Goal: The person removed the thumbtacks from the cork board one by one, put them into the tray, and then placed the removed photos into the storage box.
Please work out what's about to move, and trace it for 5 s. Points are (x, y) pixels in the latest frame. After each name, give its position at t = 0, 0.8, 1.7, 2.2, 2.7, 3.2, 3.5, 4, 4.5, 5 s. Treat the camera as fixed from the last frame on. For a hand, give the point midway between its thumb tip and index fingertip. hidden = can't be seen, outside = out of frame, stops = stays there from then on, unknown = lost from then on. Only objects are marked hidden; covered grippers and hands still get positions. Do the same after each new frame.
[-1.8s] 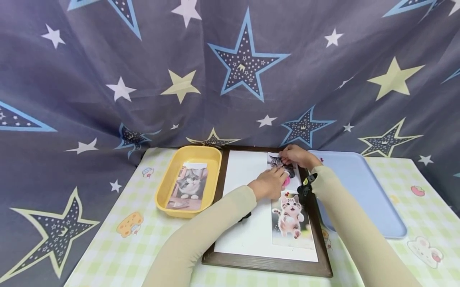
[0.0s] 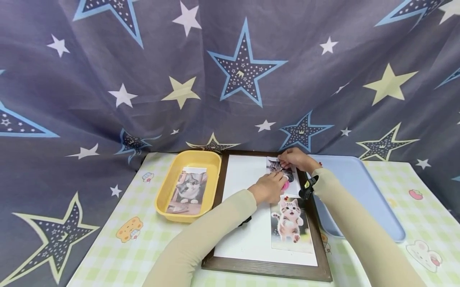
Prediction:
red thumbtack: (278, 158) (288, 156) (317, 160) (327, 164) (332, 168) stops
right hand: (272, 160) (282, 155) (310, 158) (320, 162) (326, 168) stops

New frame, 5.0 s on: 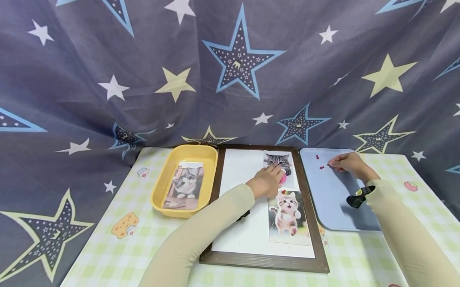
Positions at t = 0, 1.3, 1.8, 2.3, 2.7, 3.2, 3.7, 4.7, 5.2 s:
right hand: (322, 164) (323, 160) (311, 147) (285, 149) (280, 149) (279, 150) (279, 148) (280, 148) (281, 153)

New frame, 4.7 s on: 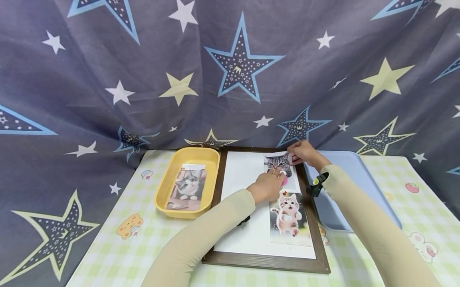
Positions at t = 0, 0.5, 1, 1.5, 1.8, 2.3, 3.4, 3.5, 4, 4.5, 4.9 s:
left hand: (275, 181) (276, 181) (274, 182) (274, 181) (274, 181) (276, 180) (274, 171) (272, 167) (242, 144) (198, 140) (180, 147)
right hand: (281, 150) (282, 155) (282, 157) (282, 159) (283, 162) stops

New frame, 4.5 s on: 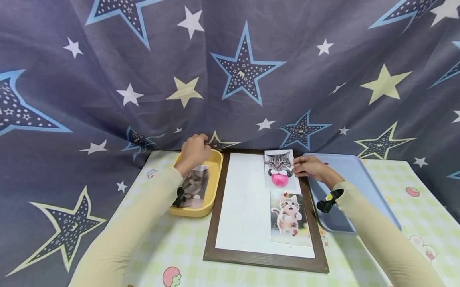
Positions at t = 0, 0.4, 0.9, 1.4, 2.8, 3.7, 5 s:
photo of tabby cat with pink yarn ball: (280, 169) (280, 169) (280, 169) (280, 169) (280, 166) (274, 157) (252, 144)
left hand: (202, 141) (185, 148) (174, 159) stops
right hand: (286, 166) (286, 166) (286, 165) (286, 166) (286, 162) (280, 153) (260, 144)

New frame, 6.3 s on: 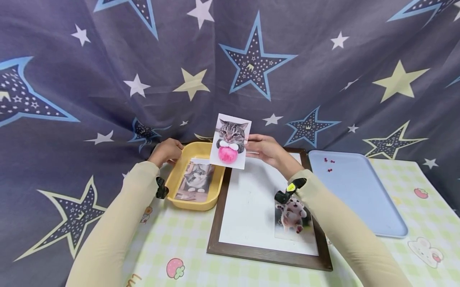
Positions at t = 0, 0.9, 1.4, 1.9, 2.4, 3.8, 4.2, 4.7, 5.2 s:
photo of tabby cat with pink yarn ball: (230, 142) (214, 151) (209, 152) (206, 156) (206, 160) (204, 166) (202, 168) stops
right hand: (239, 142) (225, 149) (219, 151) (215, 154) (214, 157) (210, 160) (207, 160) stops

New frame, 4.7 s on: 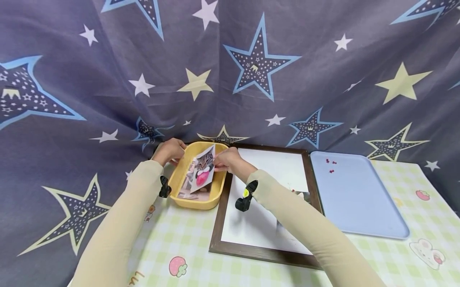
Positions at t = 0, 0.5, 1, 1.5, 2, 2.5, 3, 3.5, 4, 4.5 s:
photo of tabby cat with pink yarn ball: (203, 168) (203, 169) (203, 171) (202, 172) (201, 172) (200, 173) (200, 173) (199, 175) stops

